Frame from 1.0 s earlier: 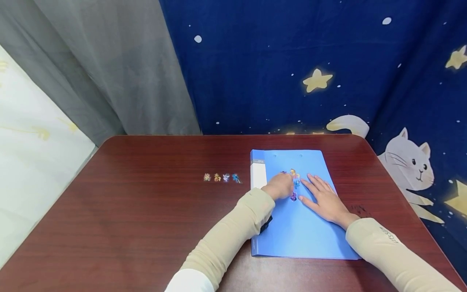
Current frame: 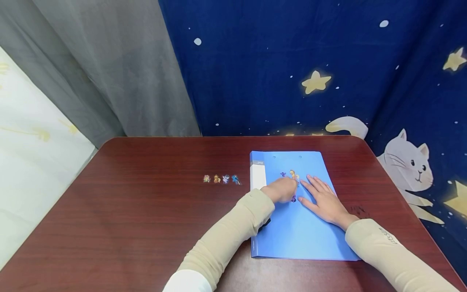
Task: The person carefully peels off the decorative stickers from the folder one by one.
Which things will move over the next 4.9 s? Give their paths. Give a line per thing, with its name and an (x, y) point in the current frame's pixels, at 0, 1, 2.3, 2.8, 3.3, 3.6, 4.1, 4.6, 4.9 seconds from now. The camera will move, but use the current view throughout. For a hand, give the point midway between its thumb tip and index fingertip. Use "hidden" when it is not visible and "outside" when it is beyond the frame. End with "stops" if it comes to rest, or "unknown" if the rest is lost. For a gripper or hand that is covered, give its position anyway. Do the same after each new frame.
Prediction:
purple pony sticker: (293, 199) (287, 189) (243, 178) stops
left hand: (291, 192) (279, 186) (238, 174) (239, 176) (239, 176) (239, 177) (239, 178) (249, 172) (273, 176)

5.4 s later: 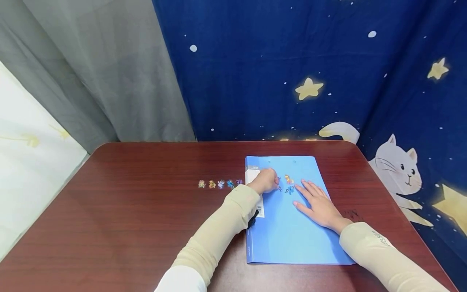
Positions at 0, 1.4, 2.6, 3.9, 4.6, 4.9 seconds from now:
tiny gray-blue sticker: (279, 189) (280, 190) (261, 178) (199, 192) stops
left hand: (274, 187) (277, 188) (259, 175) (195, 190) stops

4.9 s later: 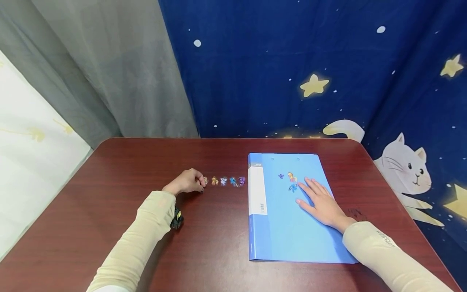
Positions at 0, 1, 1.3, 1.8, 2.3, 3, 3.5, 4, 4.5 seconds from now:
light blue pony sticker: (293, 188) (293, 188) (293, 188) (294, 189) (295, 189) (295, 189) (294, 190) (292, 181) (252, 175)
left hand: (198, 189) (280, 175) (287, 182) (290, 187) (292, 188) (291, 187) (293, 186) (284, 180) (245, 174)

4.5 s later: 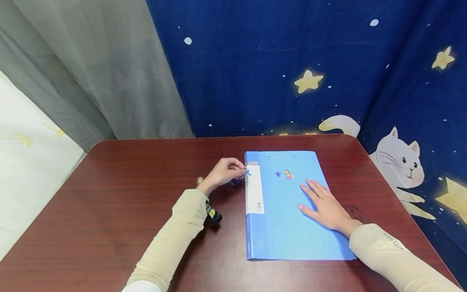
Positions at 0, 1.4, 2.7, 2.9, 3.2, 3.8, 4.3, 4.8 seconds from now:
light blue pony sticker: (247, 173) (207, 194) stops
left hand: (241, 171) (202, 189) (215, 187) (233, 179) (255, 173) (271, 174) (276, 174) (275, 173)

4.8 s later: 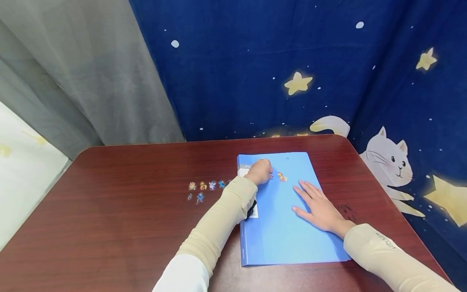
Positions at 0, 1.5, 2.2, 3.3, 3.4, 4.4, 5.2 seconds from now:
small indigo pony sticker: (271, 176) (234, 178) (214, 199) stops
left hand: (268, 176) (228, 176) (208, 198) (207, 198) (207, 198) (229, 183) (272, 168)

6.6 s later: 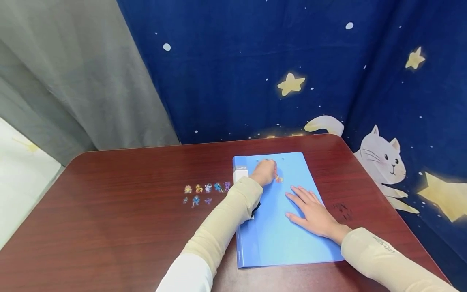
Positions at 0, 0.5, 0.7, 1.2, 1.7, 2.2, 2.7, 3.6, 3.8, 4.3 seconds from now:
orange and yellow pony sticker: (279, 178) (279, 178) (278, 178) (274, 172) (242, 180) (224, 198) stops
left hand: (272, 175) (272, 175) (272, 176) (266, 171) (235, 176) (216, 193) (215, 195) (214, 196) (215, 197) (225, 189)

